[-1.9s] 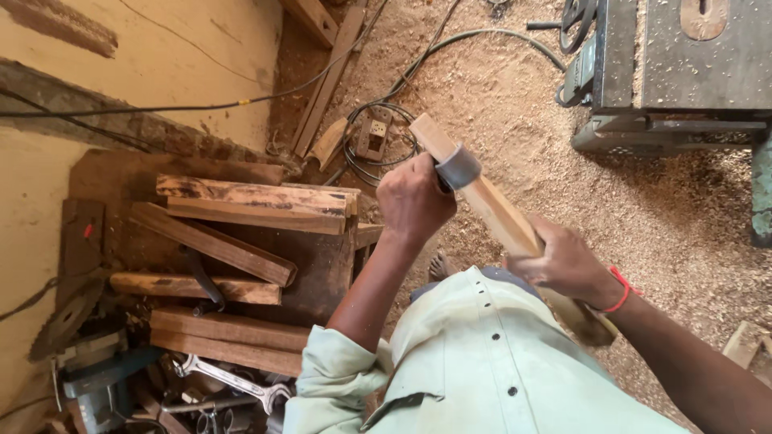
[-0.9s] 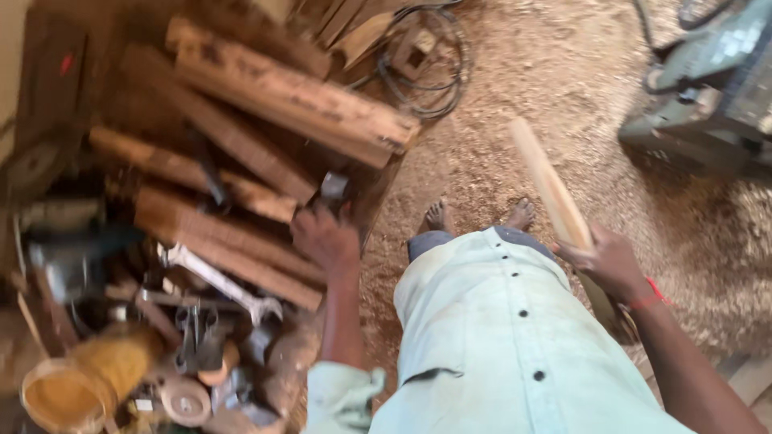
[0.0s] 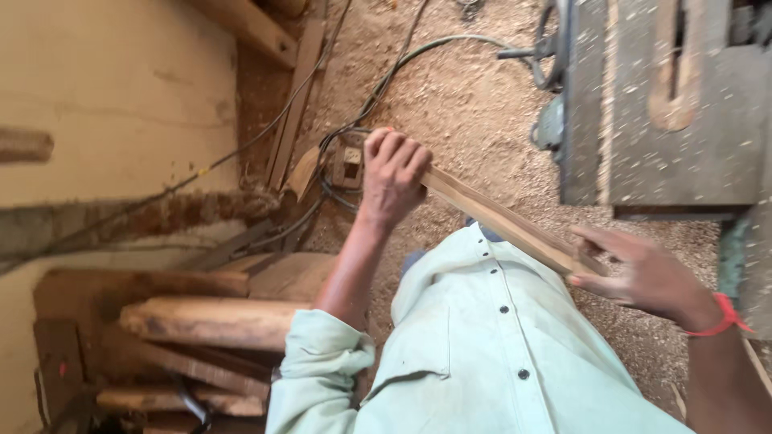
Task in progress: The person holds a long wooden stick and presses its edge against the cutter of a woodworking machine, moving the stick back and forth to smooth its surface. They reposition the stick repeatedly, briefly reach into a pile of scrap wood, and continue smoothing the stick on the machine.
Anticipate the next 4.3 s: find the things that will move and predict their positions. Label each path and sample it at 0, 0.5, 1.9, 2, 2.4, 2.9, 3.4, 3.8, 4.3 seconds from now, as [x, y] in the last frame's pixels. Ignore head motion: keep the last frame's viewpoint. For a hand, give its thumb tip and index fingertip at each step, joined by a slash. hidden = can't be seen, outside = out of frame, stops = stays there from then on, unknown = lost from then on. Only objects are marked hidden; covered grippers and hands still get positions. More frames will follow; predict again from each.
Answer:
long pale wooden stick: [492, 213] outside outside outside outside outside outside outside [759, 26]
left hand: [421, 164]/[426, 161] [486, 83]/[474, 72] outside outside outside outside outside outside outside
right hand: [576, 283]/[577, 229] [672, 119]/[674, 98] outside outside outside outside outside outside outside

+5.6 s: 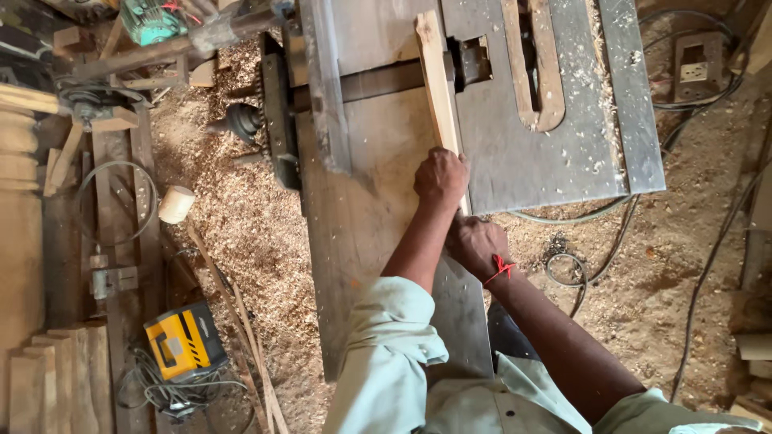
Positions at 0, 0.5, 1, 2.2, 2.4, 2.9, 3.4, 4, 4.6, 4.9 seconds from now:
long pale wooden stick: [444, 121] [457, 137] [445, 86] [444, 130] [448, 141] [441, 93] [438, 80] [445, 131] [428, 52] [434, 81]
left hand: [463, 153]/[439, 163] [471, 171]/[455, 179] [456, 99]/[453, 122] [461, 166]/[435, 171] [462, 181]/[442, 186] [453, 129]/[440, 139] [446, 115]/[422, 130] [465, 175]/[445, 183] [422, 128]/[410, 142] [453, 111]/[428, 125]
right hand: [448, 231]/[456, 216] [460, 252]/[468, 227] [453, 182]/[455, 134] [440, 233]/[454, 198] [442, 248]/[456, 217] [446, 187]/[450, 174] [439, 170]/[443, 148] [447, 241]/[456, 212] [426, 138]/[439, 91] [432, 180]/[439, 160]

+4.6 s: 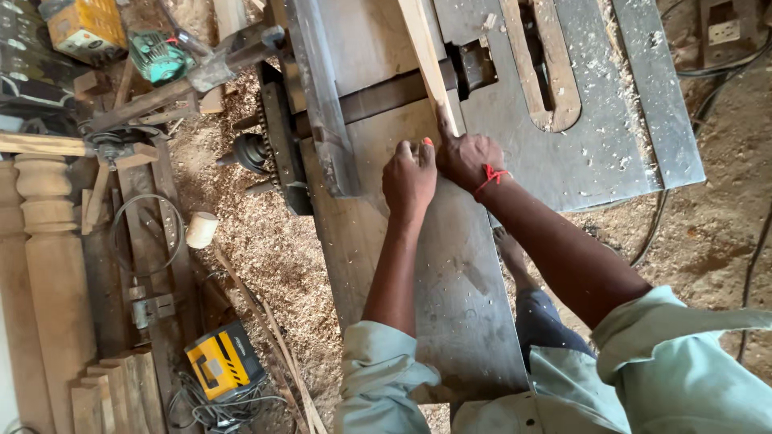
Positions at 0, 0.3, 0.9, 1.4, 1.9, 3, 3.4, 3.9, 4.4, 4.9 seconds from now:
long pale wooden stick: [428, 60] [437, 88] [450, 143] [428, 72] [444, 97] [431, 91] [435, 96] [443, 129] [452, 142] [433, 81]
left hand: [430, 140]/[419, 154] [461, 117]/[436, 133] [470, 182]/[456, 193] [432, 142]/[423, 149] [470, 120]/[443, 128] [435, 142]/[428, 149] [447, 117]/[426, 134] [466, 155]/[449, 166] [465, 176]/[457, 199] [430, 125]/[417, 143]
right hand: [435, 148]/[444, 98] [446, 189]/[452, 168] [460, 251]/[462, 219] [447, 160]/[448, 112] [460, 191]/[463, 167] [440, 172]/[440, 134] [439, 180]/[446, 161] [460, 226]/[459, 203] [464, 258]/[462, 220] [436, 157]/[436, 108]

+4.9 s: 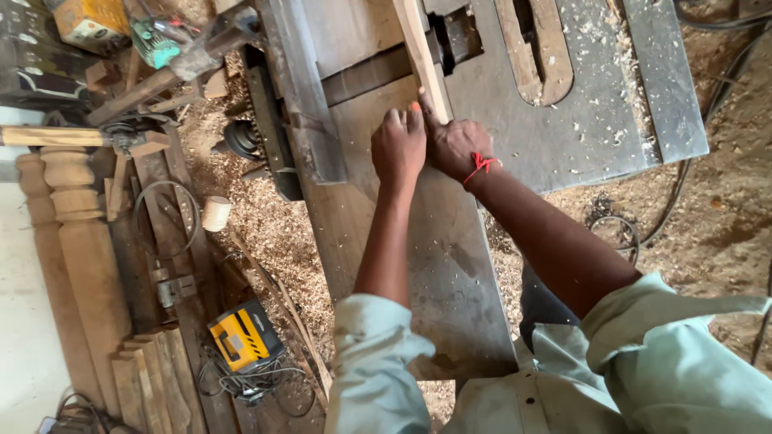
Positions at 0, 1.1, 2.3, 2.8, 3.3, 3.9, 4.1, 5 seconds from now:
long pale wooden stick: [420, 54] [420, 85] [443, 101] [429, 56] [456, 109] [426, 48] [428, 56] [448, 115]
left hand: [417, 101]/[407, 121] [436, 111]/[440, 130] [463, 137]/[455, 152] [434, 92]/[421, 115] [485, 146]/[462, 153] [437, 99]/[427, 118] [441, 84]/[425, 106] [480, 166]/[463, 176]
right hand: [427, 135]/[425, 83] [448, 183]/[447, 135] [473, 216]/[488, 166] [434, 135]/[451, 126] [477, 228]/[489, 219] [442, 133]/[446, 85] [440, 140]/[454, 130] [476, 236]/[484, 213]

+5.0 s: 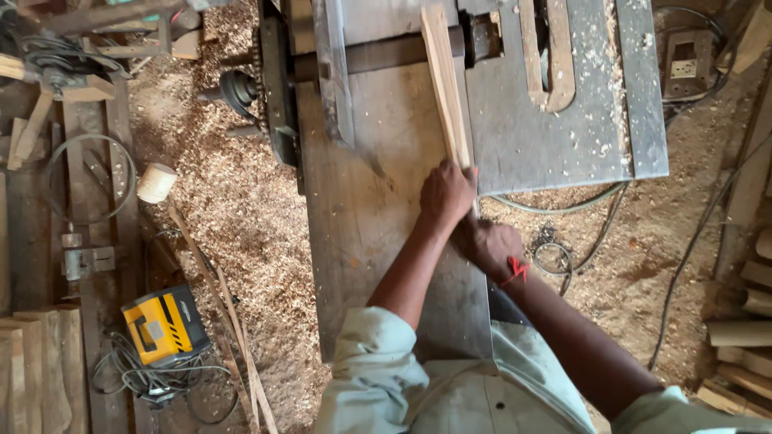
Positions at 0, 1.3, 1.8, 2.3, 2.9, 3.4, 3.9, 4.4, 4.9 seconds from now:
long pale wooden stick: [451, 115] [458, 112] [559, 226] [647, 220] [706, 70] outside outside outside outside
left hand: [474, 166]/[454, 174] [474, 162]/[458, 167] [560, 189]/[583, 212] [667, 143]/[707, 176] [708, 8]/[717, 35] outside outside outside outside
right hand: [457, 233]/[467, 213] [453, 233]/[457, 202] [552, 368]/[564, 331] [660, 389]/[653, 382] outside outside outside outside outside

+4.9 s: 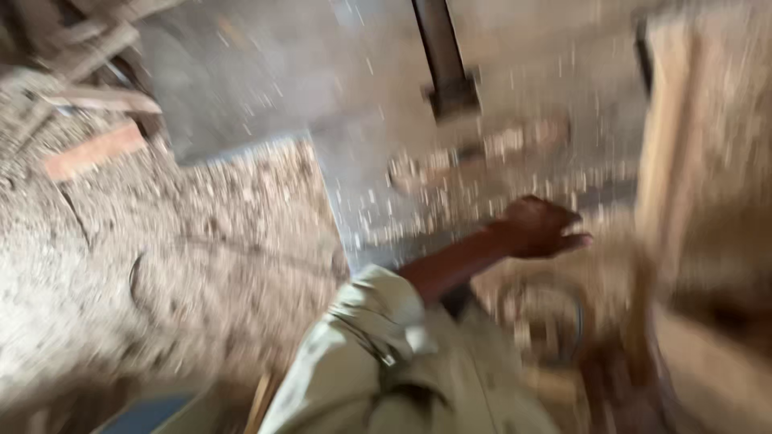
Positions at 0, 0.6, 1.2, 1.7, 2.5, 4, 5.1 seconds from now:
long pale wooden stick: [657, 193] [493, 133] [453, 127] [487, 67] [373, 113] [365, 123] [418, 92]
left hand: [576, 218]/[560, 184] [312, 247]/[317, 243] [402, 185]/[396, 191] [373, 92]/[377, 81] [345, 144]/[344, 124] [330, 156]/[331, 135] [372, 132]/[370, 111]
right hand: [641, 340]/[620, 298] [452, 222]/[463, 197] [369, 194]/[409, 184] [409, 105]/[448, 97] [273, 147]/[301, 143] [265, 152]/[293, 144] [314, 129]/[336, 132]

